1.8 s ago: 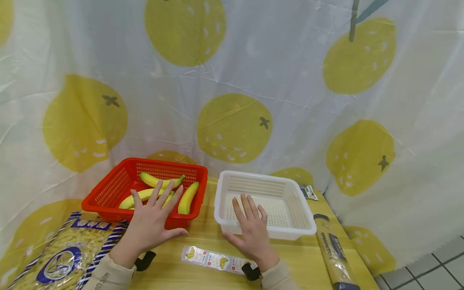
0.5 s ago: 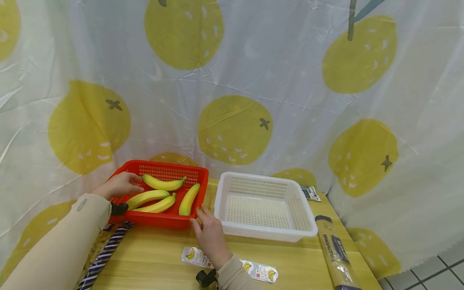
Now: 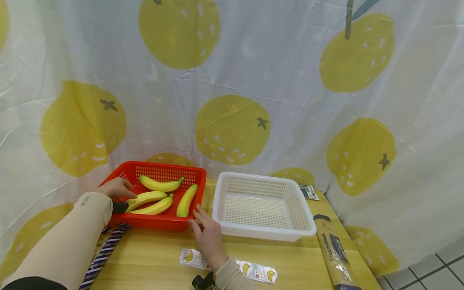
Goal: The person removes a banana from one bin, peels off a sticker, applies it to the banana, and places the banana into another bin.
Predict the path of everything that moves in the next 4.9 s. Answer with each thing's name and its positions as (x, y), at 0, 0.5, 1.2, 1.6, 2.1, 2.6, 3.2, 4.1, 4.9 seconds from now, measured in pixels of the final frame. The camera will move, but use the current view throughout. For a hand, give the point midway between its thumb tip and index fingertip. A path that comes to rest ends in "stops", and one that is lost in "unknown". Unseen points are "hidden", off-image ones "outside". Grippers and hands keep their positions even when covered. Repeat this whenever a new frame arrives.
yellow banana: (145, 197) (145, 196) (143, 194) (140, 192) (146, 186) (172, 172) (196, 189) (211, 237) (211, 260)
row of white banana stickers: (246, 269) (246, 269) (246, 269) (246, 269) (246, 269) (246, 269) (246, 269) (246, 269) (233, 262)
left hand: (128, 194) (128, 201) (127, 203) (128, 197) (135, 187) (160, 175) (183, 194) (198, 241) (200, 260)
right hand: (186, 216) (185, 216) (185, 216) (185, 216) (184, 217) (187, 222) (208, 225) (234, 238) (227, 261)

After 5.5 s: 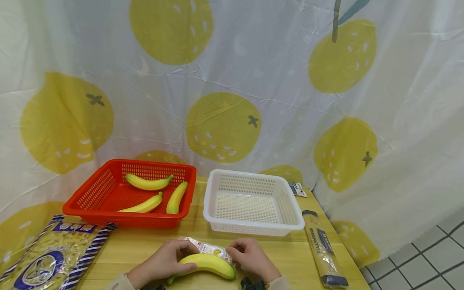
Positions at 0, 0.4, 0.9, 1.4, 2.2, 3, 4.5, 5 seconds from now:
white banana sticker: (196, 245) (196, 245) (199, 246) (203, 244) (203, 239) (202, 238) (207, 246) (206, 247)
row of white banana stickers: (220, 254) (218, 253) (219, 251) (221, 250) (249, 244) stops
left hand: (193, 263) (193, 262) (189, 244) (188, 244) (188, 236) (187, 233) (198, 251) (198, 251)
right hand: (221, 252) (220, 247) (217, 252) (217, 252) (214, 244) (207, 248) (202, 251) (201, 252)

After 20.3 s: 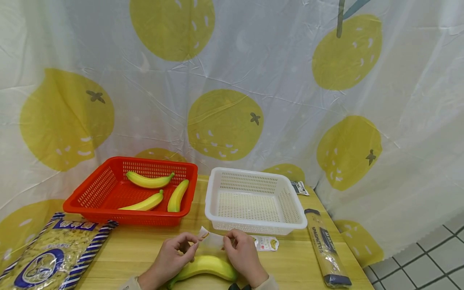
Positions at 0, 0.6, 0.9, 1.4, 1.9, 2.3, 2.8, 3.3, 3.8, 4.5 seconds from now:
white banana sticker: (202, 235) (202, 236) (202, 236) (202, 241) (202, 242) (210, 248) (211, 250) (209, 251) (208, 253) (206, 258)
left hand: (194, 246) (193, 246) (192, 246) (191, 247) (191, 246) (194, 254) (198, 259) (196, 253) (197, 249) (195, 256)
right hand: (218, 241) (219, 241) (219, 240) (219, 240) (217, 237) (213, 241) (211, 245) (211, 247) (210, 252) (208, 257)

